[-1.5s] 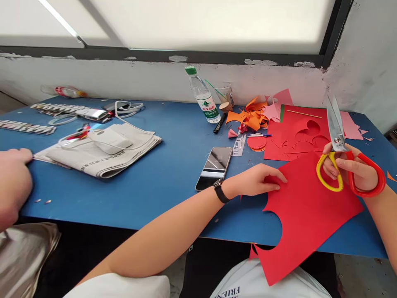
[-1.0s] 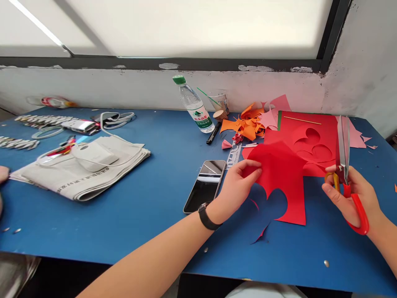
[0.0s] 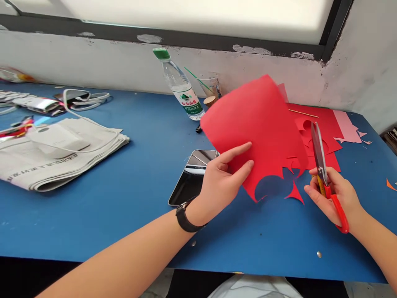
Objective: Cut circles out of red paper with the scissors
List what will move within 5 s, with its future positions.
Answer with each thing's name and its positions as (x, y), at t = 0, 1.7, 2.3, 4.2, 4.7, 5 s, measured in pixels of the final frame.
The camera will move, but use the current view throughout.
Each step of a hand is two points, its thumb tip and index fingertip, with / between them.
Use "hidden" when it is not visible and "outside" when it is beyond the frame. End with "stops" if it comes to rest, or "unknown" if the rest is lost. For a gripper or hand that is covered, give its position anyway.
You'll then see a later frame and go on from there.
scissors with red and yellow handles: (326, 184) (305, 212) (303, 217) (309, 214) stops
red paper sheet with traced circles: (257, 132) (236, 159) (227, 161) (232, 173) (242, 170) (248, 167)
left hand: (255, 162)/(253, 146) (252, 185)/(246, 160) (253, 186)/(244, 160) (256, 211)/(252, 175) stops
right hand: (304, 188)/(309, 177) (283, 229)/(285, 207) (280, 236)/(280, 207) (288, 213)/(284, 209) stops

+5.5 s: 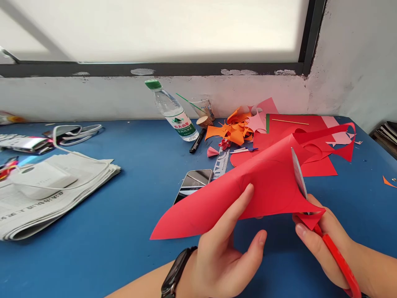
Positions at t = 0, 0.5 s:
right hand: (291, 224)/(283, 215) (290, 224)/(297, 225)

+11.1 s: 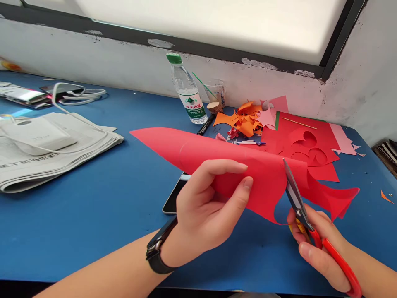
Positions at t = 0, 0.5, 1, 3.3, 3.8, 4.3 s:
left hand: (246, 176)/(247, 170) (243, 177)/(248, 172) (244, 180)/(249, 175) (252, 185)/(261, 182) stops

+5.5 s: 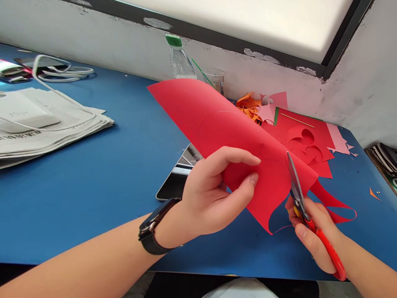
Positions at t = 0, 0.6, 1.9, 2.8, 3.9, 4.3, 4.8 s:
red paper sheet with traced circles: (239, 137) (236, 136) (241, 134) (240, 134) (263, 136) stops
left hand: (248, 173)/(257, 171) (246, 172)/(250, 172) (250, 167)/(248, 165) (243, 166)/(247, 164) (277, 169)/(270, 177) (269, 171)/(261, 185) (269, 174)/(261, 190)
right hand: (290, 227)/(283, 211) (291, 230)/(284, 215) (291, 229)/(286, 216) (289, 229)/(285, 218) (291, 211)/(287, 208) (290, 222)/(284, 210) (297, 233)/(283, 207)

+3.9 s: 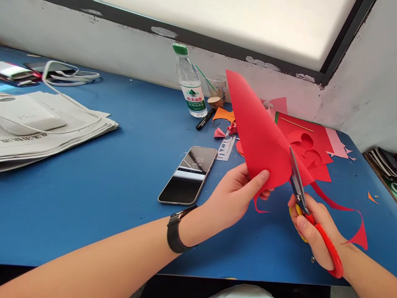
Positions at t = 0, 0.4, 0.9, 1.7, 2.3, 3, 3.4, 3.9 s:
left hand: (277, 172)/(271, 180) (270, 174)/(262, 188) (270, 177)/(262, 193) (271, 182)/(262, 201) (272, 179)/(266, 189) (270, 181)/(266, 192) (269, 179)/(265, 191) (268, 179)/(261, 191)
right hand: (291, 214)/(286, 211) (290, 224)/(284, 213) (297, 235)/(283, 210) (298, 228)/(285, 216) (294, 228)/(284, 216) stops

